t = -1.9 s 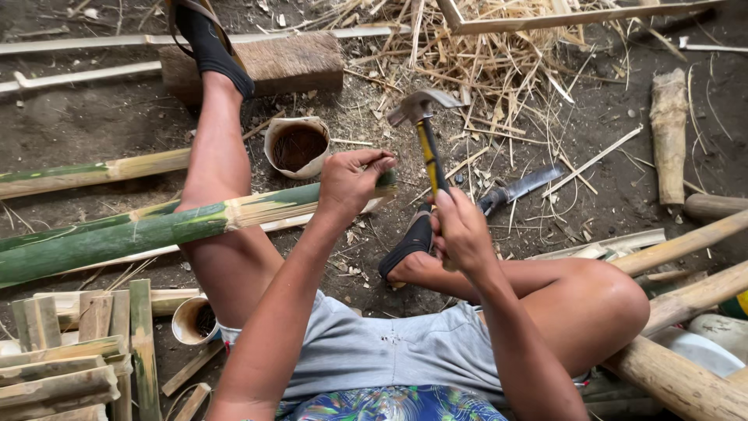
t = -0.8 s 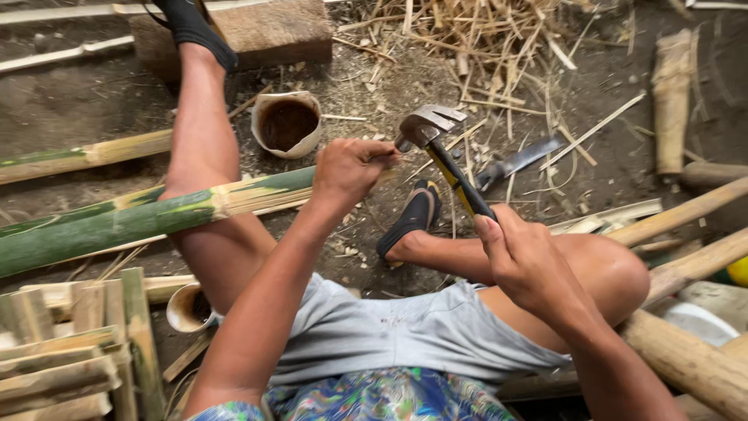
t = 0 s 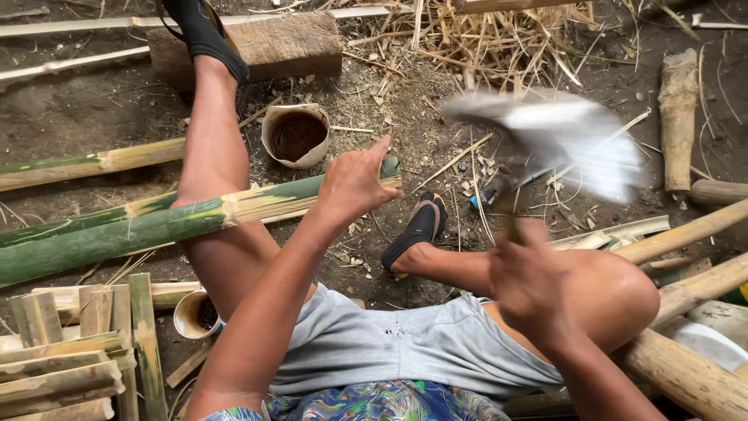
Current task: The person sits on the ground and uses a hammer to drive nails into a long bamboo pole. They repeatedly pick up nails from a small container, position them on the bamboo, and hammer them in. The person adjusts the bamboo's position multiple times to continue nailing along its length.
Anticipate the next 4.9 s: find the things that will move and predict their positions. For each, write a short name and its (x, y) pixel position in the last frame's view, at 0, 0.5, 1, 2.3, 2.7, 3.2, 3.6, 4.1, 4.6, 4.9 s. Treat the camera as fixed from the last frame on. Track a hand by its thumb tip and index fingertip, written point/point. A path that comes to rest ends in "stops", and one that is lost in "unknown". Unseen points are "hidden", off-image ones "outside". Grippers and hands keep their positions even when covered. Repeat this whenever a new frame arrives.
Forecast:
claw hammer with yellow and black handle: (517, 164) (440, 185) (460, 187) (303, 92) (331, 18) (407, 9) (291, 42) (432, 39) (401, 24) (279, 107)
long green bamboo pole with attached pale slat frame: (196, 219) (198, 217) (199, 225) (132, 172) (257, 114) (274, 113) (321, 118) (401, 95) (419, 92) (419, 99)
left hand: (404, 198)/(386, 134) (400, 198)/(388, 141) (410, 201)/(361, 184) (149, 179)/(138, 159) (339, 90)/(333, 83) (140, 159)/(93, 167) (296, 124)/(295, 126) (132, 123)/(155, 120) (252, 151)/(262, 151) (252, 148)/(263, 141)
right hand: (502, 244)/(492, 245) (467, 235)/(471, 245) (484, 235)/(485, 246) (342, 162)/(366, 164) (372, 77)/(368, 72) (429, 59)/(433, 50) (343, 85)/(346, 73) (453, 71)/(458, 65) (423, 67)/(432, 63) (320, 142)/(325, 135)

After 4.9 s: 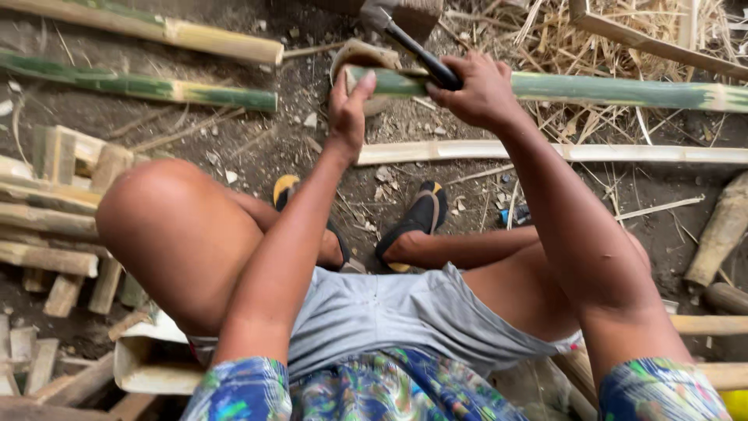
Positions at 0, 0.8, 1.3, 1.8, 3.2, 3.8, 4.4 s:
claw hammer with yellow and black handle: (407, 43) (408, 19) (406, 15) (400, 22) (405, 38) (415, 41) (403, 29)
long green bamboo pole with attached pale slat frame: (549, 89) (558, 87) (543, 73) (530, 72) (520, 73) (515, 54) (520, 70)
left hand: (370, 70)/(377, 69) (385, 49)/(394, 50) (357, 49)/(388, 57) (355, 54)/(376, 66) (347, 31)/(361, 41) (367, 91)/(360, 90) (365, 65)/(360, 59)
right hand: (428, 94)/(434, 89) (421, 73)/(432, 78) (419, 66)/(423, 64) (419, 76)/(421, 62) (421, 89)/(434, 86) (426, 82)/(434, 66) (415, 79)/(427, 72)

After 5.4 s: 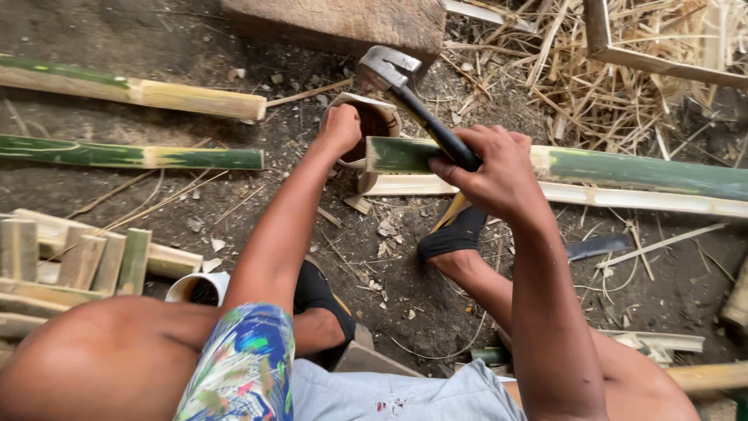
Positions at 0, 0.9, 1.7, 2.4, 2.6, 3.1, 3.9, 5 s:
claw hammer with yellow and black handle: (418, 110) (413, 105) (420, 102) (455, 161) (473, 173) (454, 185) (467, 183) (465, 182)
long green bamboo pole with attached pale slat frame: (557, 164) (564, 175) (567, 178) (578, 177) (579, 181) (586, 191) (582, 188) (580, 183)
small metal nail: hidden (333, 111) (380, 138) (392, 141) (394, 141) (394, 143) (396, 146) (386, 145)
left hand: (353, 120)/(355, 122) (336, 111)/(335, 96) (387, 140)/(383, 130) (392, 153)/(391, 138) (393, 153)/(392, 142) (392, 159)/(390, 151) (393, 154)/(394, 143) (413, 160)/(366, 117)
right hand: (431, 170)/(443, 155) (427, 164)/(437, 159) (428, 162)/(441, 151) (482, 242)/(480, 243) (498, 265)/(494, 249) (491, 265)/(494, 256) (487, 250)/(499, 253) (482, 252)/(490, 256)

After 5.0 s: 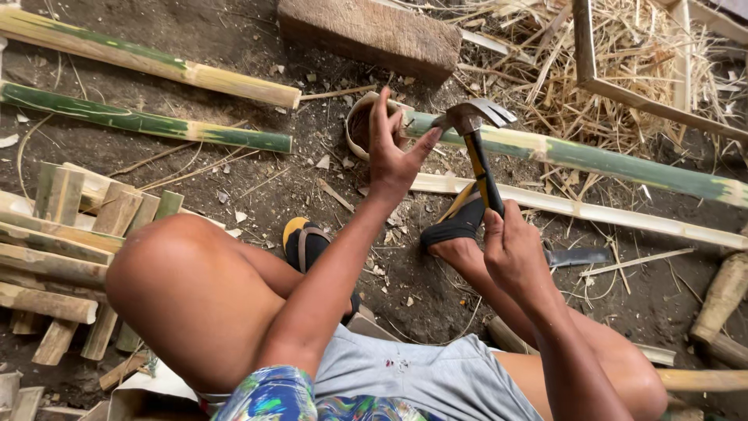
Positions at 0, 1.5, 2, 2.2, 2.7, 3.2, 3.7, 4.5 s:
claw hammer with yellow and black handle: (477, 154) (529, 146) (687, 247) (476, 153) (518, 129) (644, 148) (459, 159) (476, 144)
long green bamboo pole with attached pale slat frame: (573, 154) (584, 160) (577, 155) (583, 152) (588, 155) (583, 162) (582, 153) (573, 160)
left hand: (435, 132)/(397, 96) (437, 132)/(421, 119) (438, 134)/(425, 128) (442, 129)/(423, 127) (443, 137)/(425, 129) (445, 135)/(428, 125) (443, 140)/(426, 128) (377, 137)/(378, 137)
right hand: (489, 213)/(495, 221) (533, 238)/(518, 231) (574, 249)/(554, 252) (480, 220)/(481, 226) (529, 205)/(516, 220) (581, 228)/(554, 228) (479, 209)/(481, 212) (474, 192)/(473, 203)

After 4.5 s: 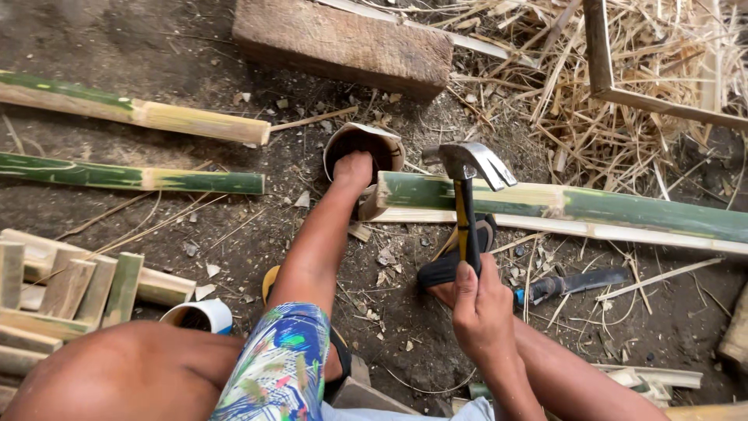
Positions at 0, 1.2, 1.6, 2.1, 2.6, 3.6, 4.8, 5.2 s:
claw hammer with yellow and black handle: (465, 205) (474, 260) (476, 261) (479, 258) (478, 257) (456, 322) (476, 367) (446, 334)
long green bamboo pole with attached pale slat frame: (567, 203) (567, 203) (567, 203) (589, 207) (585, 206) (585, 208) (593, 209) (595, 206)
small metal nail: hidden (369, 132) (368, 142) (400, 175) (403, 180) hidden hidden hidden
left hand: (363, 165)/(364, 164) (363, 136)/(373, 147) (367, 140)/(375, 142) (400, 178)/(401, 173) (399, 183)/(400, 177) (397, 192)/(403, 182) (433, 206)/(415, 193) (433, 206)/(415, 194)
right hand: (464, 264)/(464, 272) (460, 262)/(464, 270) (458, 264)/(460, 269) (460, 265)/(461, 267) (459, 267)/(459, 273) (474, 300)/(489, 295) (516, 320)/(513, 319) (497, 304)/(502, 303)

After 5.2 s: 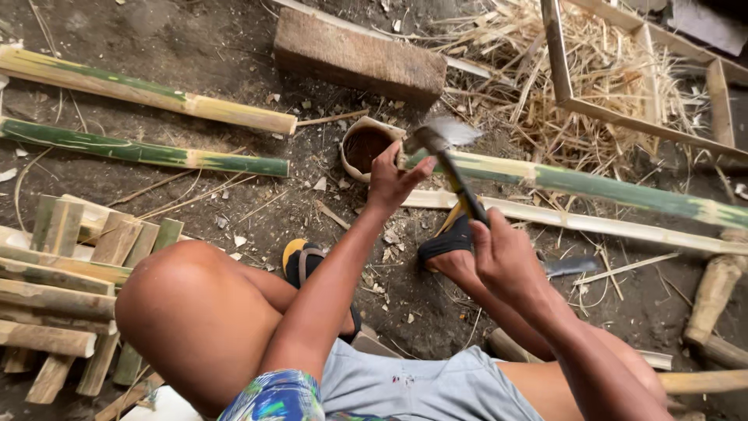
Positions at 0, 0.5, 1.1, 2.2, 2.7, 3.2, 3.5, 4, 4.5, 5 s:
claw hammer with yellow and black handle: (451, 173) (454, 173) (639, 118) (480, 207) (365, 247) (390, 260) stops
long green bamboo pole with attached pale slat frame: (567, 181) (565, 179) (569, 171) (570, 160) (575, 143) (579, 138) (487, 143) (375, 152) (304, 146) (241, 182)
left hand: (433, 162)/(418, 159) (437, 160)/(424, 155) (437, 162)/(424, 157) (381, 106)/(393, 116) (432, 113)/(402, 99) (374, 137)/(383, 116) (213, 118)/(219, 102) (248, 142)/(252, 141) (98, 191)/(61, 161) (29, 329)/outside
right hand: (486, 221)/(491, 226) (476, 215)/(481, 228) (596, 214)/(563, 224) (441, 234)/(441, 248) (392, 265)/(397, 258) (533, 207)/(524, 201) (587, 172)/(610, 165) (458, 145)/(463, 150) (236, 161)/(232, 126) (148, 188)/(138, 172)

